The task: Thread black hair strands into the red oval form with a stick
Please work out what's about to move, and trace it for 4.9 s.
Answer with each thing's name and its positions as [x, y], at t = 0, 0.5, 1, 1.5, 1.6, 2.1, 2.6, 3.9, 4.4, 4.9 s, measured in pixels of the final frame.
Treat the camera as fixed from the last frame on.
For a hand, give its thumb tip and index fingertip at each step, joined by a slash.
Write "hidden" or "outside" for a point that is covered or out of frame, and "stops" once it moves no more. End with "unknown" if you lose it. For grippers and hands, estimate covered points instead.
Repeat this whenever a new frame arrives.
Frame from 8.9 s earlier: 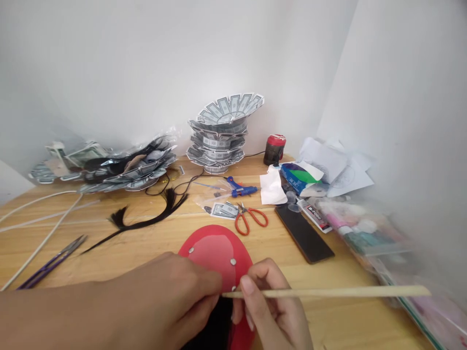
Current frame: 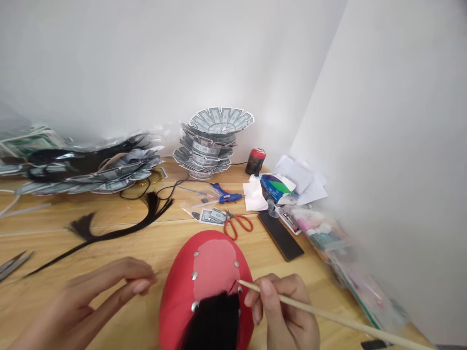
long wooden stick: [332, 317] [298, 322] [311, 338] [298, 275] [279, 262] [248, 263] [242, 265] outside [311, 291] [238, 266]
thin black hair strand: [232, 287] [231, 284] [234, 289] [236, 300] [238, 299] [230, 286] [232, 292] [282, 348] [153, 266] [186, 250]
right hand: [264, 278]/[259, 302] [252, 283]/[250, 302] [249, 287]/[250, 309] [254, 261]/[258, 294] [255, 250]/[259, 279] [225, 290]/[221, 293] [231, 279]/[230, 294] outside unknown

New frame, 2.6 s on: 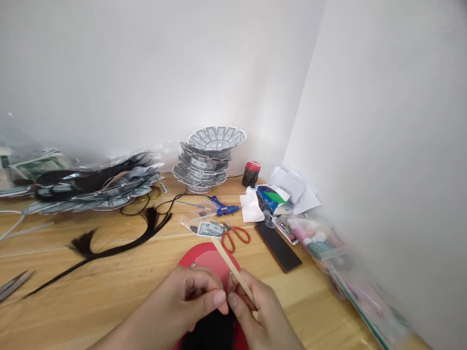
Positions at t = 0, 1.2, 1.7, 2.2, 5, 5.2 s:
long wooden stick: [236, 273] [451, 332] [295, 291] [233, 275] hidden [228, 264]
thin black hair strand: [227, 299] [268, 342] [155, 268] [184, 261] [173, 291] [174, 284]
left hand: [238, 291]/[223, 315] [214, 281]/[199, 309] [79, 230]/[64, 251] unknown
right hand: [226, 287]/[226, 303] outside unknown

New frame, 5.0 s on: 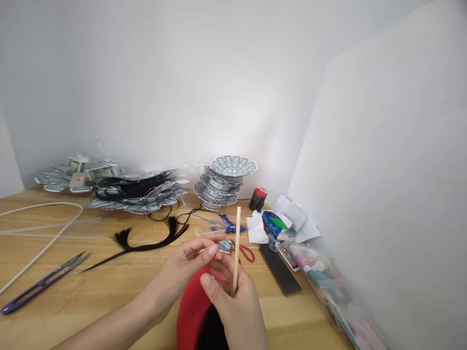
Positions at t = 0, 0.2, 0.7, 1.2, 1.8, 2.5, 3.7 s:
long wooden stick: hidden [245, 259] [280, 273] [285, 274] [224, 264] [246, 250] [270, 239]
thin black hair strand: [217, 262] [212, 263] [221, 267] [224, 252] [220, 288] [226, 276] [234, 262]
left hand: [223, 244]/[221, 260] [216, 237]/[214, 250] [196, 224]/[191, 231] unknown

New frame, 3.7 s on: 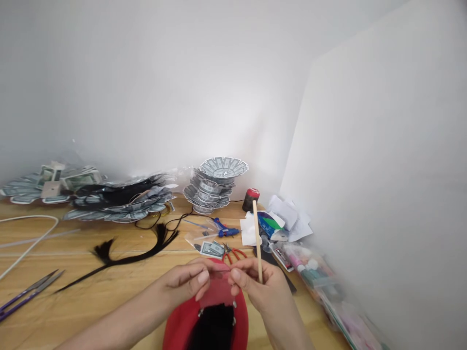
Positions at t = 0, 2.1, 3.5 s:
long wooden stick: [258, 243] [258, 286] [191, 253]
thin black hair strand: [220, 271] [210, 273] hidden
left hand: [216, 272]/[210, 293] [188, 233]/[181, 250] [216, 288]/[223, 286]
right hand: [229, 268]/[231, 272] [244, 295]/[241, 301] [202, 278]/[202, 298]

